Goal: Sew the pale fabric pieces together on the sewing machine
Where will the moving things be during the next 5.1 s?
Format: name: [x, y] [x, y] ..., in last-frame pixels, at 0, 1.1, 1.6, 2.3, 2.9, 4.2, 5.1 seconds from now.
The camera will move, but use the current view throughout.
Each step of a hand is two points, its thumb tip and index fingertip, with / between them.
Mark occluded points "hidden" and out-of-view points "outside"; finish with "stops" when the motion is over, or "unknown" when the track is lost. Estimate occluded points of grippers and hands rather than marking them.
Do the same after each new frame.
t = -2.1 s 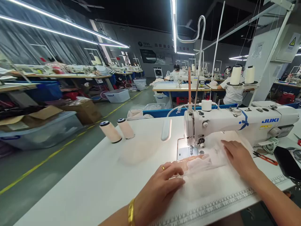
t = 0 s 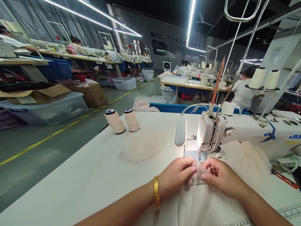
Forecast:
pale sheer fabric piece: [198, 191] [200, 193] [200, 195] [200, 195] [200, 196] [201, 193] [203, 186]
left hand: [200, 168]/[193, 175] [204, 175]/[200, 177] [204, 176]/[199, 176] [205, 174]/[197, 175] [204, 174]/[196, 175] [198, 169]/[197, 173] [197, 174]/[200, 172]
right hand: [200, 175]/[205, 174] [203, 172]/[206, 176] [204, 173]/[207, 179] [203, 172]/[206, 178] [204, 172]/[207, 179] [205, 166]/[205, 171] [208, 164]/[200, 165]

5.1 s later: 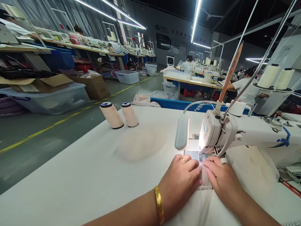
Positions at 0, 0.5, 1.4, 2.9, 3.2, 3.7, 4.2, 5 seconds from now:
pale sheer fabric piece: [203, 191] [206, 189] [206, 164] [204, 175] [203, 165] [203, 174] [203, 170] [201, 169]
left hand: [198, 178]/[200, 175] [201, 189]/[200, 175] [195, 166]/[196, 171] [198, 167]/[198, 175] [194, 165]/[198, 172] [194, 180]/[198, 189] [197, 177]/[199, 182] [195, 172]/[196, 180]
right hand: [210, 167]/[201, 168] [211, 168]/[204, 167] [217, 161]/[211, 165] [201, 190]/[203, 175] [212, 165]/[205, 168] [211, 177]/[215, 188] [207, 180]/[210, 186] [208, 175]/[205, 180]

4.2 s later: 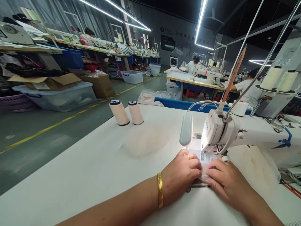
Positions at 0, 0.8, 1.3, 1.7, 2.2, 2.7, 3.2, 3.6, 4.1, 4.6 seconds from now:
pale sheer fabric piece: [204, 168] [203, 167] [203, 163] [203, 161] [202, 177] [203, 175] [206, 170] [203, 173] [202, 168] [200, 157]
left hand: [199, 174]/[201, 179] [196, 169]/[198, 177] [196, 162]/[198, 169] [197, 161]/[197, 166] [200, 181]/[193, 178] [198, 181]/[197, 183] [199, 168]/[200, 172] [196, 180]/[199, 190] [193, 176]/[196, 181] [196, 161]/[197, 167]
right hand: [209, 178]/[211, 183] [209, 173]/[206, 178] [209, 169]/[205, 171] [209, 168]/[204, 167] [209, 176]/[200, 176] [215, 176]/[210, 183] [220, 171]/[208, 168] [213, 178]/[205, 186] [213, 174]/[204, 177] [215, 170]/[202, 164]

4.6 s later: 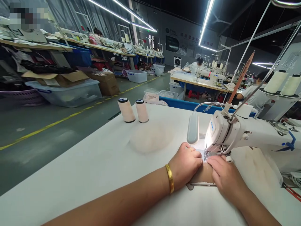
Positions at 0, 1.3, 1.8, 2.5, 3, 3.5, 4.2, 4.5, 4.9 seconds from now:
pale sheer fabric piece: [203, 157] [195, 174] [206, 169] [206, 178] [205, 178] [205, 178] [207, 185] outside [208, 197]
left hand: [199, 160]/[200, 167] [190, 158]/[190, 163] [196, 163]/[199, 169] [201, 165]/[210, 166] [203, 166]/[211, 166] [202, 164]/[209, 167] [203, 166]/[207, 171] outside [200, 176]/[201, 175]
right hand: [217, 170]/[205, 164] [202, 206]/[188, 211] [209, 173]/[208, 166] [212, 169]/[211, 179] [211, 168]/[211, 178] [210, 168]/[211, 180] [211, 174]/[208, 174] [230, 225]/outside [208, 172]/[213, 174]

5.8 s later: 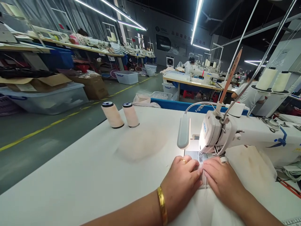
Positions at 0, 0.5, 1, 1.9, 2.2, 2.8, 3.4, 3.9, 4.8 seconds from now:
pale sheer fabric piece: [203, 190] [205, 186] [201, 174] [203, 175] [203, 173] [204, 171] [204, 169] [203, 165] [200, 175]
left hand: [199, 178]/[201, 177] [200, 176]/[203, 173] [195, 172]/[201, 178] [198, 179]/[200, 187] [198, 173]/[200, 179] [198, 170]/[201, 176] [197, 163]/[199, 169] [197, 160]/[196, 166] [195, 184]/[193, 184]
right hand: [208, 171]/[203, 176] [211, 169]/[203, 170] [203, 199]/[205, 189] [205, 191]/[210, 190] [207, 187]/[209, 186] [216, 176]/[210, 185] [215, 170]/[210, 178] [216, 169]/[204, 170] [210, 177]/[202, 182]

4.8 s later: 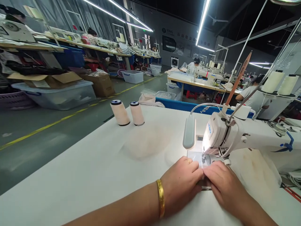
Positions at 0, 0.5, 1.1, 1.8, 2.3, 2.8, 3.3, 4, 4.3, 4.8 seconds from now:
pale sheer fabric piece: [203, 176] [204, 170] [202, 164] [199, 153] [195, 167] [193, 178] [193, 183] [193, 185] stops
left hand: [198, 185]/[196, 185] [197, 178]/[197, 183] [195, 179]/[199, 183] [197, 162]/[197, 168] [188, 168]/[186, 173] unknown
right hand: [213, 179]/[205, 183] [215, 178]/[205, 181] [216, 176]/[203, 174] [216, 172]/[203, 161] [207, 183]/[199, 168] [197, 174]/[198, 180] [197, 176]/[199, 182] [197, 175]/[200, 185] stops

